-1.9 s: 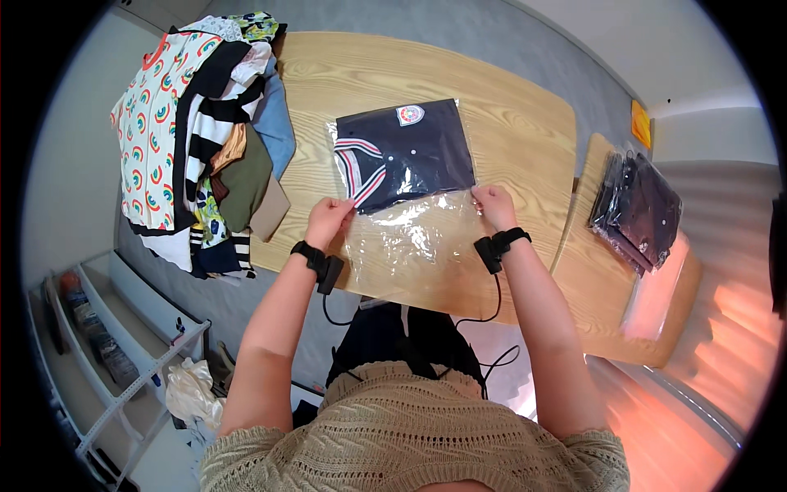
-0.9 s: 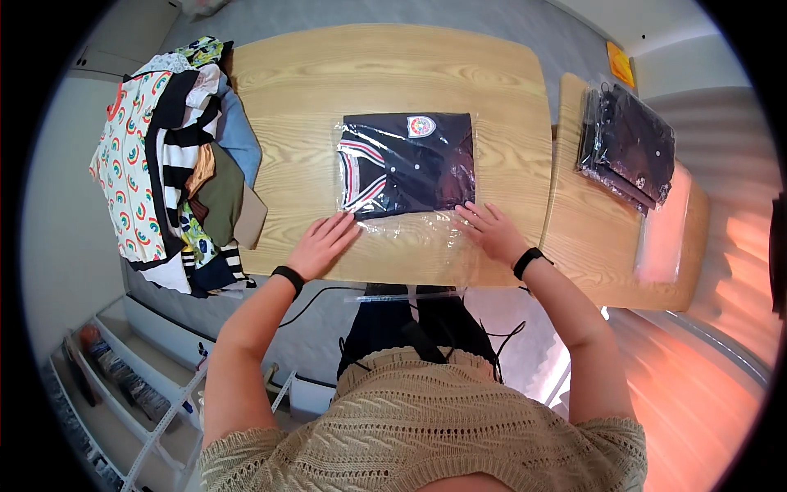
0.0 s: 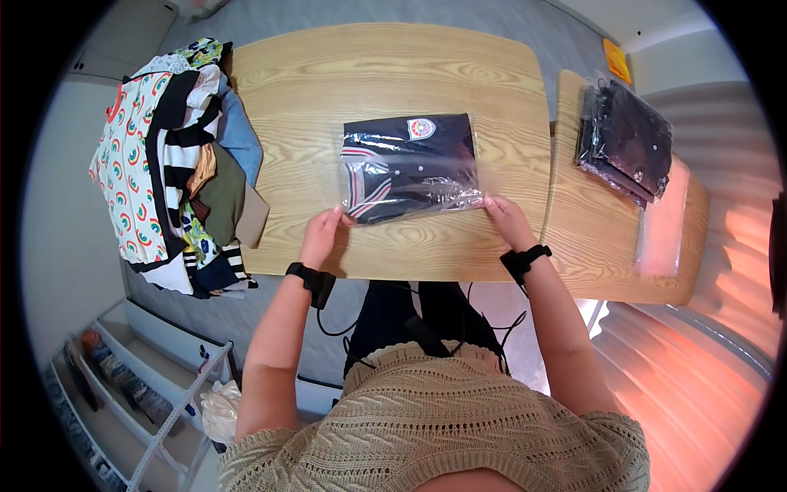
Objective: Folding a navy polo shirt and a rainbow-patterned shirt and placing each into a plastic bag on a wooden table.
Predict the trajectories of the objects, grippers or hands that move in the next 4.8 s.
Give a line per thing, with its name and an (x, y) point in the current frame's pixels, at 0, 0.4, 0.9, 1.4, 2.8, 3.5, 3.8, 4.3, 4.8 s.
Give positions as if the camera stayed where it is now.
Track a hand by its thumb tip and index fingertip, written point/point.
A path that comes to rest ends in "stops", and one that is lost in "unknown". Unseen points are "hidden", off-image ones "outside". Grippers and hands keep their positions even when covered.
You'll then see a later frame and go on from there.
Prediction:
navy polo shirt in clear plastic bag: (411, 167) (414, 172) (413, 168) (412, 171) (414, 171) (415, 169) (413, 168) (415, 189) (416, 211)
left hand: (341, 209)/(350, 222) (344, 200)/(351, 219) (372, 203)/(358, 177) (415, 194)/(411, 157) (404, 202)/(405, 166) (366, 233)/(369, 216) (363, 226)/(363, 209) (343, 206)/(349, 199) (339, 163)/(336, 159)
right hand: (485, 202)/(477, 205) (494, 198)/(494, 196) (413, 188)/(417, 159) (424, 179)/(428, 151) (414, 192)/(416, 162) (485, 226)/(481, 211) (477, 223)/(473, 204) (498, 207)/(497, 205) (486, 175)/(489, 171)

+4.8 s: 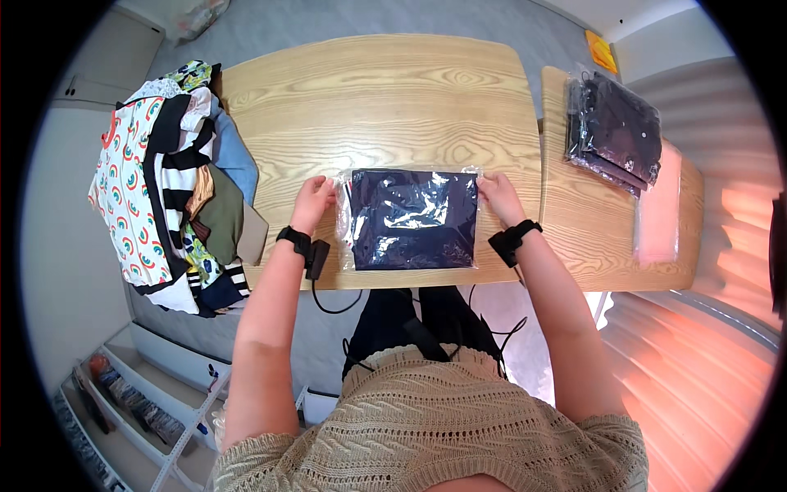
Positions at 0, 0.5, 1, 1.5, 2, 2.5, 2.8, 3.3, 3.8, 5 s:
navy polo shirt in clear plastic bag: (411, 219) (414, 217) (414, 216) (403, 212) (416, 204) (416, 205) (419, 204) (419, 203) (416, 206) (437, 201)
left hand: (332, 179)/(329, 174) (342, 202)/(340, 214) (337, 168)/(335, 175) (332, 164)/(331, 173) (410, 216)/(417, 183) (410, 219)/(417, 186) (411, 217)/(419, 184) (412, 226)/(421, 192) (410, 229)/(419, 193) (372, 205)/(369, 203)
right hand: (476, 178)/(479, 174) (472, 188)/(470, 195) (475, 187)/(473, 197) (474, 182)/(472, 190) (424, 211)/(424, 183) (423, 213)/(423, 184) (424, 212)/(424, 182) (426, 221)/(427, 193) (424, 223)/(425, 194) (501, 209)/(506, 202)

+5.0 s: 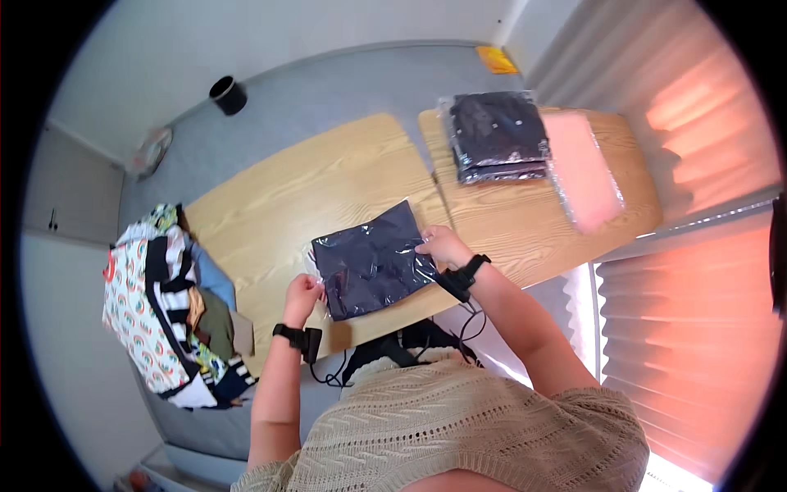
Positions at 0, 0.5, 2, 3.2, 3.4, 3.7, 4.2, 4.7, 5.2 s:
navy polo shirt in clear plastic bag: (371, 261) (513, 157) (502, 127) stops
white rainbow-patterned shirt: (133, 305) (133, 305) (141, 321) (154, 311) (266, 310) (351, 308) (355, 347) (316, 266) (327, 254)
left hand: (325, 280)/(322, 280) (443, 174)/(439, 171) (189, 351)/(184, 344) (184, 279)/(185, 278) (232, 275)/(240, 266) (197, 319)/(210, 302) (193, 380)/(193, 370) (219, 227)/(212, 215) (278, 329)/(268, 318)
right hand: (422, 247)/(424, 240) (567, 169)/(568, 163) (536, 183)/(527, 171) (479, 287)/(470, 274) (455, 306)/(455, 278) (464, 293)/(485, 246) (543, 245)/(537, 222) (393, 167)/(400, 142) (437, 275)/(452, 271)

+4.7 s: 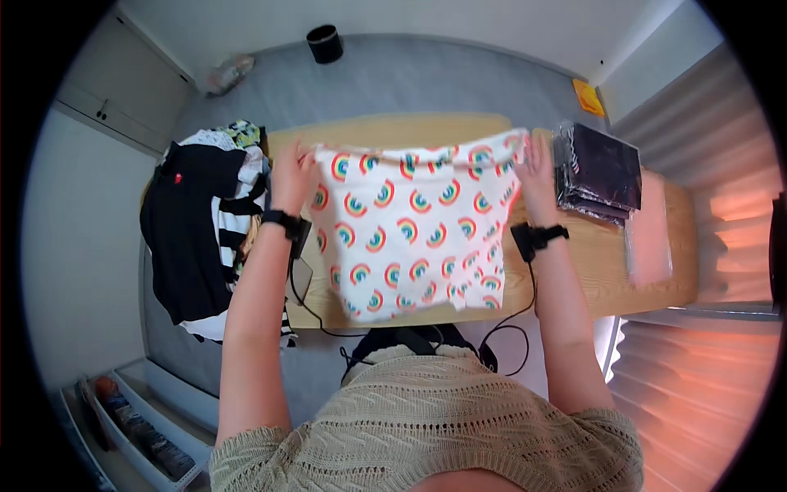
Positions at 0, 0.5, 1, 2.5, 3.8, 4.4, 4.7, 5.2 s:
white rainbow-patterned shirt: (412, 228) (414, 215) (415, 216) (415, 205) (419, 208) (418, 217) (423, 233) (420, 235)
left hand: (315, 155)/(307, 139) (333, 275)/(324, 261) (336, 288)/(330, 288) (340, 272)/(334, 281) (332, 176)/(335, 166) (324, 193)/(324, 189) (331, 249)/(333, 242) (325, 240)/(322, 236)
right hand: (524, 165)/(535, 144) (502, 266)/(515, 266) (499, 269)/(497, 268) (500, 252)/(509, 257) (484, 137)/(495, 135) (499, 172)/(499, 171) (507, 234)/(504, 232) (483, 218)/(487, 209)

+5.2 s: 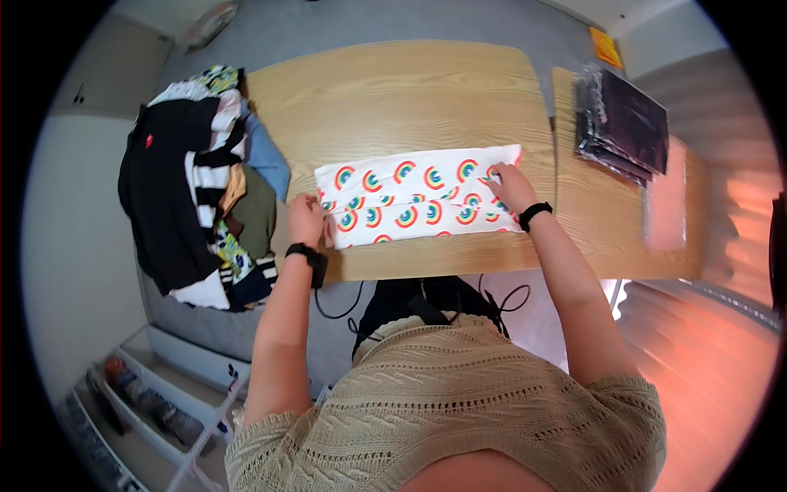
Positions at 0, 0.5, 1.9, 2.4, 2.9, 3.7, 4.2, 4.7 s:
white rainbow-patterned shirt: (419, 197) (416, 197) (410, 201) (415, 212) (432, 202) (430, 209) (428, 206) (444, 202)
left hand: (314, 204)/(311, 200) (332, 206)/(319, 210) (318, 212)/(320, 208) (372, 204)/(362, 174) (441, 201)/(427, 174) (382, 178)/(376, 179) (374, 180)/(368, 176) (378, 207)/(375, 208)
right hand: (491, 178)/(495, 169) (453, 223)/(443, 206) (470, 231)/(467, 206) (478, 212)/(477, 202) (464, 200)/(465, 206) (465, 164)/(471, 168) (469, 201)/(467, 198) (629, 250)/(627, 246)

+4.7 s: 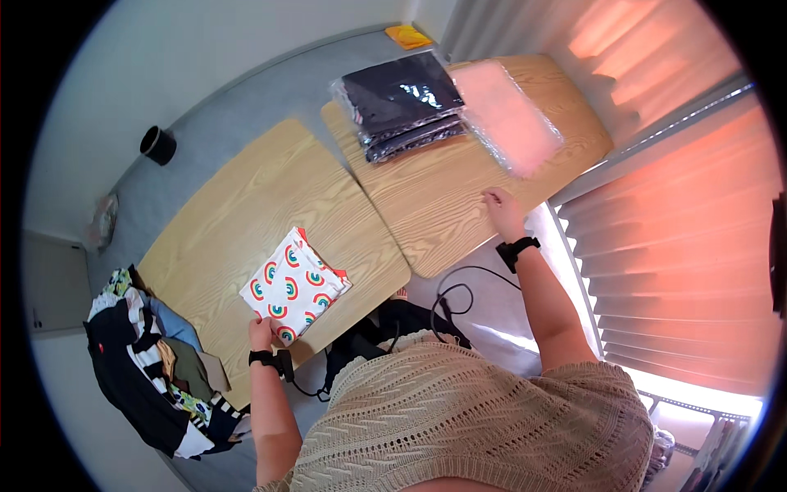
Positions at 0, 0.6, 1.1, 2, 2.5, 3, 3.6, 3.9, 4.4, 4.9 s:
white rainbow-patterned shirt: (295, 285) (303, 271) (303, 271) (303, 271) (303, 271) (311, 270) (318, 270) (330, 268) (348, 264) (341, 262)
clear plastic bag: (504, 117) (504, 117) (495, 112) (430, 194) (310, 262) (224, 261) (228, 284) (224, 283) (233, 287) (233, 287)
left hand: (269, 316)/(270, 318) (250, 324)/(241, 324) (246, 330)/(238, 328) (392, 216)/(394, 201) (250, 292)/(242, 267) (222, 321)/(206, 311) (217, 330)/(204, 310) (257, 318)/(255, 298) (337, 296)/(336, 300) (324, 282)/(333, 280)
right hand: (484, 196)/(482, 193) (507, 167)/(510, 160) (509, 151)/(511, 155) (407, 257)/(406, 256) (373, 224)/(365, 235) (344, 247)/(354, 234) (350, 261)/(361, 255) (365, 257)/(373, 253) (381, 281)/(376, 254) (369, 280)/(352, 270)

